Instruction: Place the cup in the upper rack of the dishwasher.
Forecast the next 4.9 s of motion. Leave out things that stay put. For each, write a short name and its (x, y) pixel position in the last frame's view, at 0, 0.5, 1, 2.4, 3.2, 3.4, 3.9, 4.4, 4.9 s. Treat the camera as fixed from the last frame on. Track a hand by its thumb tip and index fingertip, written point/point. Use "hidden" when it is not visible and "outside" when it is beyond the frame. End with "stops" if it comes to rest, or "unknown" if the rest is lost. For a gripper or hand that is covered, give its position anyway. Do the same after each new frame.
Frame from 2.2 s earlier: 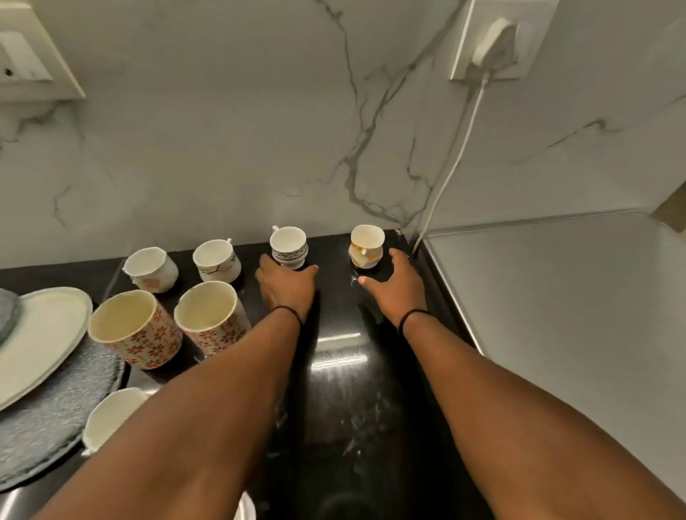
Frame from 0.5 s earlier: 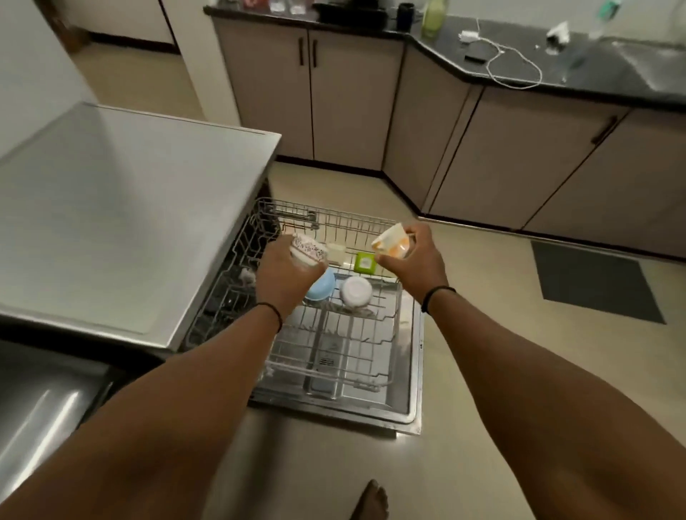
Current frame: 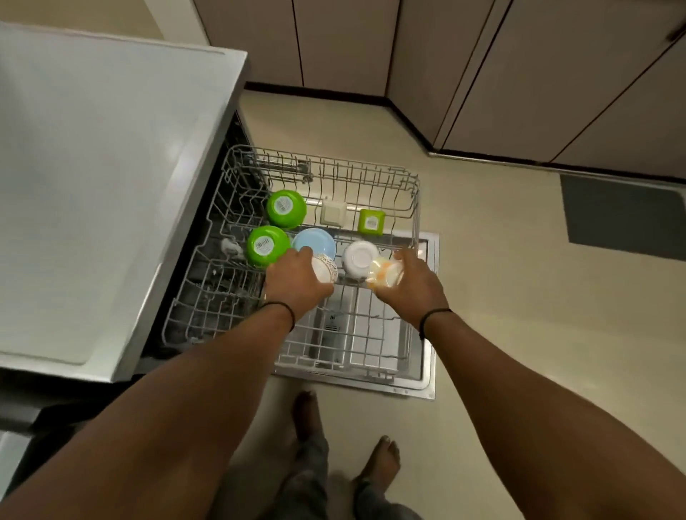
white cup with dark patterned band: (323, 269) (336, 281) (330, 280) (329, 284) (305, 280) (309, 280) (310, 291) stops
white and orange cup: (385, 272) (367, 289) (364, 291) (364, 297) stops
left hand: (334, 285)/(310, 259) (345, 289)/(325, 275) (340, 288)/(317, 273) (339, 289)/(317, 287) (308, 261)/(306, 284) (288, 266)/(298, 300) (274, 291)/(269, 301) (277, 294)/(273, 302) (276, 294)/(268, 292)
right hand: (368, 286)/(392, 260) (354, 295)/(380, 281) (354, 298)/(376, 280) (352, 302)/(378, 282) (296, 291)/(310, 267) (305, 294)/(313, 269) (313, 304)/(309, 275) (326, 303)/(315, 277) (325, 306)/(317, 274)

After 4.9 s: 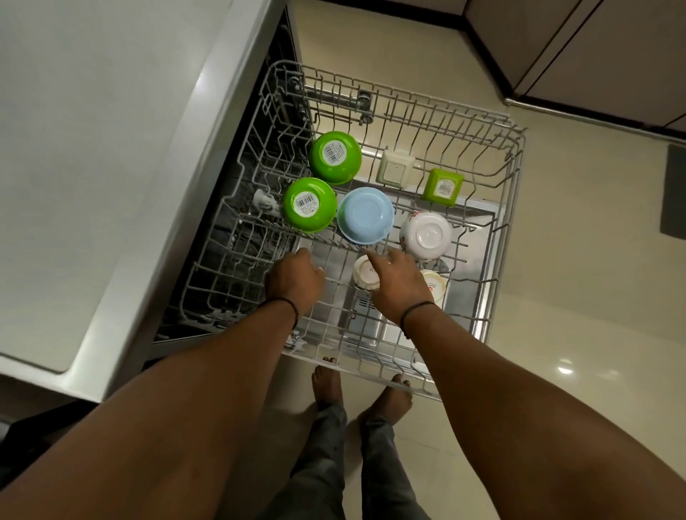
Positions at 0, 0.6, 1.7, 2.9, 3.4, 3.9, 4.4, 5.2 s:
white cup with brown motif: hidden hidden outside hidden (297, 371) (275, 280) (262, 279) (262, 280)
small white teacup: hidden hidden outside outside (488, 288) (358, 251) (328, 261) (329, 262)
left hand: (318, 269)/(308, 264) (322, 268)/(300, 210) unknown
right hand: (377, 291)/(370, 250) (408, 269)/(423, 196) unknown

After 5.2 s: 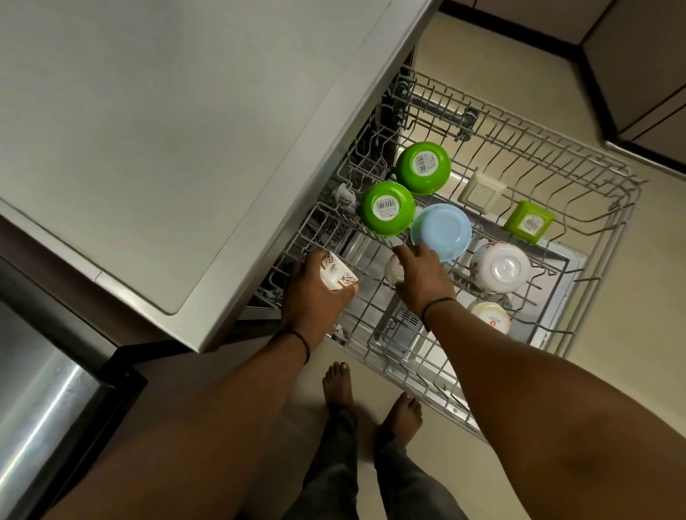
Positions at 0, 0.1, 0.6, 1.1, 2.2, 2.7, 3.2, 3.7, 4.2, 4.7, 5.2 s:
white cup with brown motif: (338, 273) (338, 273) (339, 272) (381, 252) (360, 245) (359, 245) (365, 250) (374, 253) stops
left hand: (356, 288)/(330, 258) (357, 288)/(330, 258) (360, 285)/(331, 263) (383, 227)/(397, 264) (330, 282)/(321, 270) (334, 282)/(325, 260) (337, 286)/(326, 264) (372, 293)/(355, 252) (215, 256)/(130, 154) outside outside
right hand: (402, 285)/(398, 249) (400, 286)/(397, 249) (393, 283)/(400, 246) (379, 288)/(392, 239) (353, 255)/(369, 236) (348, 252)/(372, 232) (359, 261)/(377, 232) (429, 283)/(446, 261) (371, 216)/(388, 152) outside outside

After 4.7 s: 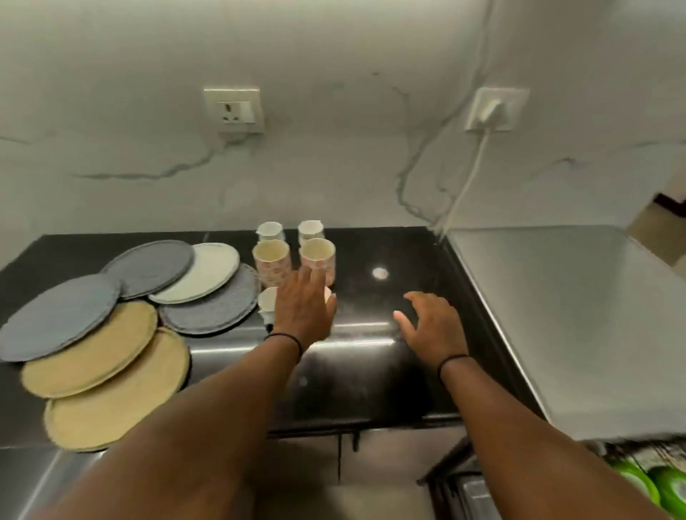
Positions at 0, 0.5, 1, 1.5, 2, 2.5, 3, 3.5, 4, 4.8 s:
white faceted cup: (268, 306) (283, 310) (295, 303) (505, 354) outside outside (568, 495) (546, 497) (544, 500) (553, 498)
floral cup with yellow rim: (327, 296) (314, 302) (339, 296) (606, 408) outside outside outside outside outside outside
left hand: (335, 296)/(322, 273) (282, 320)/(265, 302) (298, 304)/(278, 289) (522, 380)/(505, 340) outside outside (585, 510)/(594, 483) (552, 494)/(569, 485) (547, 499)/(568, 487) (543, 499)/(567, 484)
right hand: (397, 317)/(408, 300) (298, 326)/(320, 290) (320, 308)/(342, 288) (573, 406)/(620, 407) outside outside outside outside outside outside

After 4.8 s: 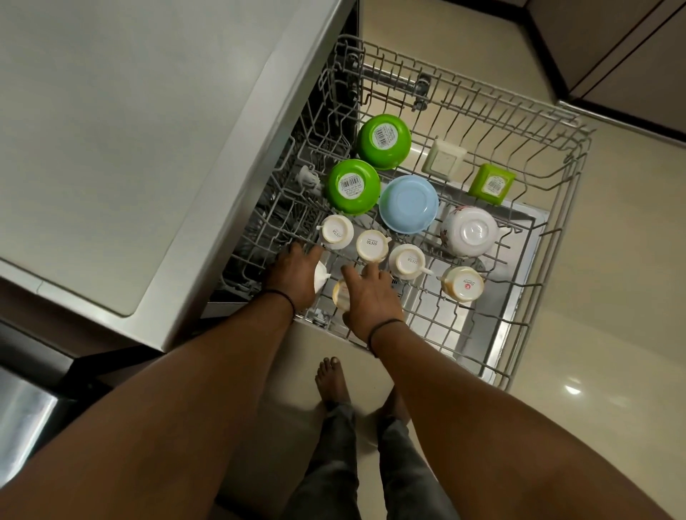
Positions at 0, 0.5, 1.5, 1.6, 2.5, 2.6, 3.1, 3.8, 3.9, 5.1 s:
left hand: (309, 297)/(316, 254) (315, 302)/(315, 273) (331, 271)/(315, 256) (343, 260)/(325, 241) outside outside outside outside outside unknown
right hand: (350, 316)/(347, 270) (342, 318)/(344, 279) (374, 277)/(383, 254) (383, 264)/(395, 229) outside outside outside outside outside outside

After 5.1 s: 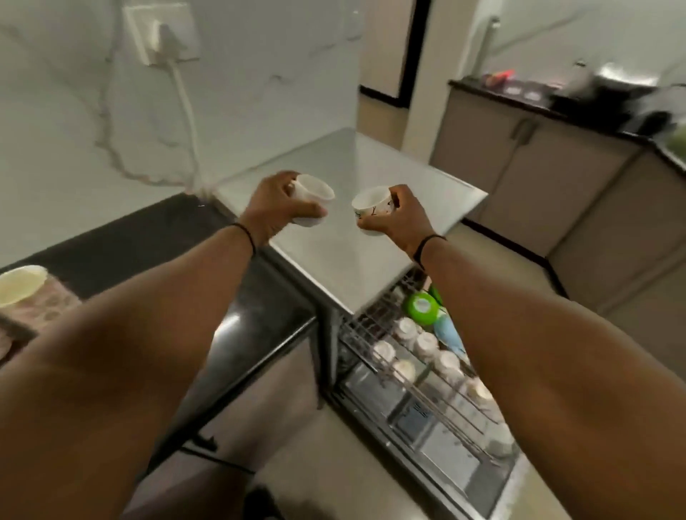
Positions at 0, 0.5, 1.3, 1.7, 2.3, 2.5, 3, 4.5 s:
white cup with pink motif: (310, 198) (458, 303) (442, 365) (446, 382) (441, 393) (440, 392) (435, 389) hidden
white cup with black line pattern: (373, 207) (568, 315) (480, 380) (460, 392) (452, 400) (453, 402) (454, 401) (459, 395)
left hand: (327, 213)/(308, 192) (467, 321)/(451, 287) (439, 381)/(439, 356) (437, 389)/(444, 369) (437, 406)/(441, 379) (435, 404)/(441, 378) (428, 402)/(435, 378) (393, 356)/(388, 343)
right hand: (357, 223)/(381, 200) (547, 327)/(584, 310) (468, 390)/(487, 376) (453, 404)/(469, 387) (435, 409)/(462, 393) (438, 411)/(459, 400) (438, 410)/(457, 399) (398, 365)/(408, 361)

